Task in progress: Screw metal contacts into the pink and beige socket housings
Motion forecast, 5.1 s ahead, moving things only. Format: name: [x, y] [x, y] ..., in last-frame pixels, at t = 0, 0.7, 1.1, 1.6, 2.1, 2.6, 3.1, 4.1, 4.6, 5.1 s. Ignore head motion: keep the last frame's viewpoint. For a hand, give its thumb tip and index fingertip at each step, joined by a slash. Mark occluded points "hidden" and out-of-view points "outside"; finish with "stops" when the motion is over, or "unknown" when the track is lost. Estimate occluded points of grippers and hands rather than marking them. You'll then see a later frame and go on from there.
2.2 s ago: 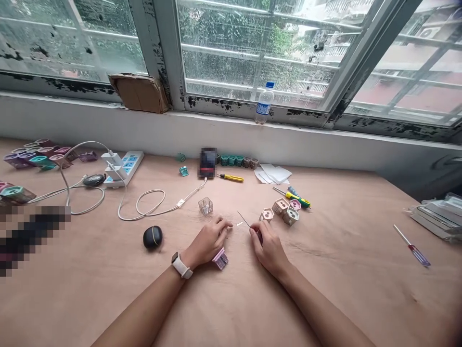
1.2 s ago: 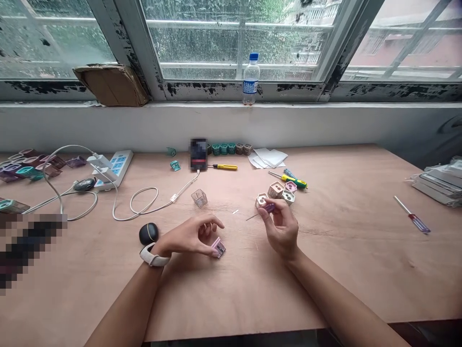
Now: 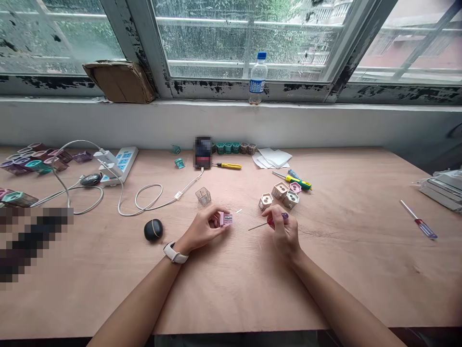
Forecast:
screwdriver with red and purple handle: [269, 222] [253, 221] [253, 221] [252, 219] [253, 220] [252, 220] [252, 219] [253, 219] [253, 219] [256, 219]
right hand: [273, 208]/[264, 218] [253, 217]/[252, 223] [253, 218]/[252, 223] [253, 220]/[254, 212] [254, 218]/[255, 212] [253, 219]/[255, 211] [254, 218]/[255, 214] [256, 219]/[256, 219] [256, 218]/[257, 219] [260, 217]/[261, 219]

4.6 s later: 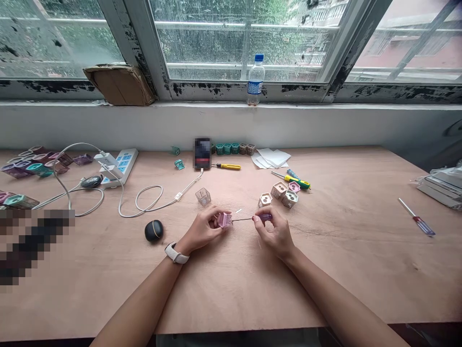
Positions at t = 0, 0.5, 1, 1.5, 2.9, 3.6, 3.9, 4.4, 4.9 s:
screwdriver with red and purple handle: [253, 219] [256, 218] [257, 215] [256, 216] [278, 212] [266, 213] [270, 210] [280, 210] [289, 205]
right hand: [256, 217]/[257, 218] [259, 216]/[261, 218] [259, 213]/[261, 215] [256, 214]/[258, 217] [283, 205]/[281, 211] [271, 200]/[271, 209] [277, 199]/[276, 208] [291, 197]/[288, 205] [296, 195]/[289, 202]

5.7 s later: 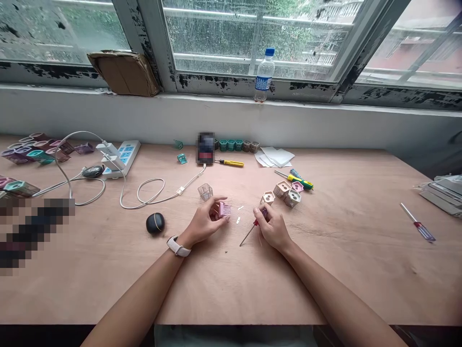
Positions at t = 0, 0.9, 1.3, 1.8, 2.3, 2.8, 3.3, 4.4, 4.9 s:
screwdriver with red and purple handle: [255, 225] [258, 208] [255, 208] [251, 211] [254, 210] [253, 210] [251, 213] [243, 223] [244, 222]
left hand: [230, 217]/[229, 200] [226, 214]/[227, 202] [227, 216]/[228, 203] [229, 217]/[227, 204] [228, 216]/[226, 204] [228, 216]/[226, 204] [230, 217]/[227, 204] [228, 206]/[224, 207] [223, 201]/[228, 211]
right hand: [254, 208]/[258, 218] [262, 204]/[259, 208] [260, 205]/[256, 207] [253, 210]/[251, 211] [257, 208]/[254, 211] [258, 207]/[255, 210] [253, 212]/[250, 212] [243, 223]/[241, 227] [244, 223]/[242, 228]

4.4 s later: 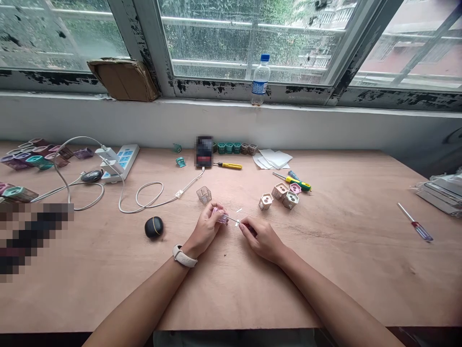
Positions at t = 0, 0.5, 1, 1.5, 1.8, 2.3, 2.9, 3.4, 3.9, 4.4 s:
screwdriver with red and purple handle: [242, 226] [242, 224] [253, 213] [249, 213] [249, 213] [245, 219] [249, 219] [244, 221] [244, 227] [248, 219]
clear plastic insert: hidden hidden [236, 200] [242, 211] [242, 211] [243, 217] [246, 216] [241, 221] [236, 226] [227, 215]
left hand: [226, 209]/[222, 210] [221, 204]/[226, 214] [216, 200]/[220, 208] [216, 202]/[219, 211] [219, 206]/[220, 215] [221, 210]/[223, 215] [221, 209]/[224, 211] [225, 220]/[228, 203] [235, 228]/[240, 221] [228, 218]/[231, 207]
right hand: [242, 225]/[240, 230] [242, 226]/[241, 231] [252, 216]/[250, 223] [250, 215]/[250, 223] [251, 217]/[250, 224] [250, 218]/[249, 226] [251, 218]/[250, 228] [247, 221]/[248, 232] [242, 226]/[243, 236] [251, 220]/[253, 230]

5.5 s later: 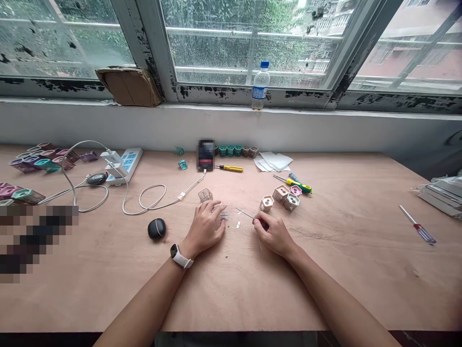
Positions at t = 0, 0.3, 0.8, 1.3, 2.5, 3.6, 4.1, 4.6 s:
screwdriver with red and purple handle: [253, 218] [252, 218] [251, 218] [251, 219] [265, 209] [258, 215] stops
right hand: [255, 220]/[256, 227] [256, 221]/[255, 227] [254, 221]/[255, 228] [253, 222]/[254, 228] [263, 214]/[263, 210] [259, 215]/[259, 214] stops

